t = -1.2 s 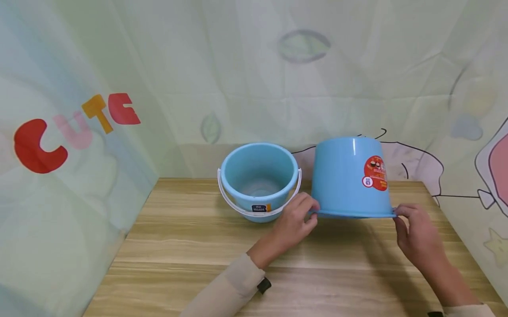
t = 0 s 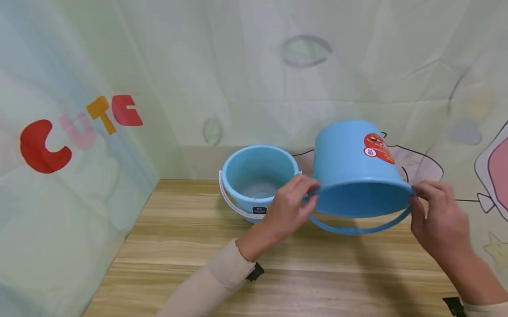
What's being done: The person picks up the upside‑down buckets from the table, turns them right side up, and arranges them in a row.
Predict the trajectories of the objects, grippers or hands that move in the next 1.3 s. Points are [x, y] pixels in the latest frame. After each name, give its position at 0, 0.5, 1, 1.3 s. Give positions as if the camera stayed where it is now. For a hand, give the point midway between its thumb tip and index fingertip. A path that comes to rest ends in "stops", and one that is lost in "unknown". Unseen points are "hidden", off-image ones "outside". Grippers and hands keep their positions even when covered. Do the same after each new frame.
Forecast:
blue bucket with blue handle and red sticker: [358, 172] [361, 181] [361, 187] [361, 191]
left hand: [309, 191] [313, 182] [315, 173] [316, 170]
right hand: [402, 190] [406, 179] [401, 171] [399, 169]

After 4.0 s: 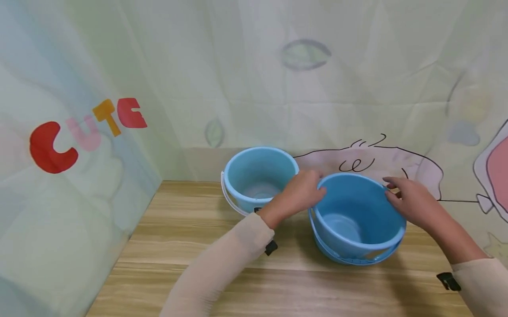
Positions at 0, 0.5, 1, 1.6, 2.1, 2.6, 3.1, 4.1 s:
blue bucket with blue handle and red sticker: [357, 219] [357, 219] [358, 219] [356, 213] [355, 204] [354, 199] [352, 194] [350, 189]
left hand: [312, 188] [316, 189] [315, 203] [316, 197] [314, 189] [312, 183] [310, 177] [308, 174]
right hand: [371, 186] [389, 194] [383, 209] [380, 204] [379, 196] [376, 189] [373, 183] [371, 178]

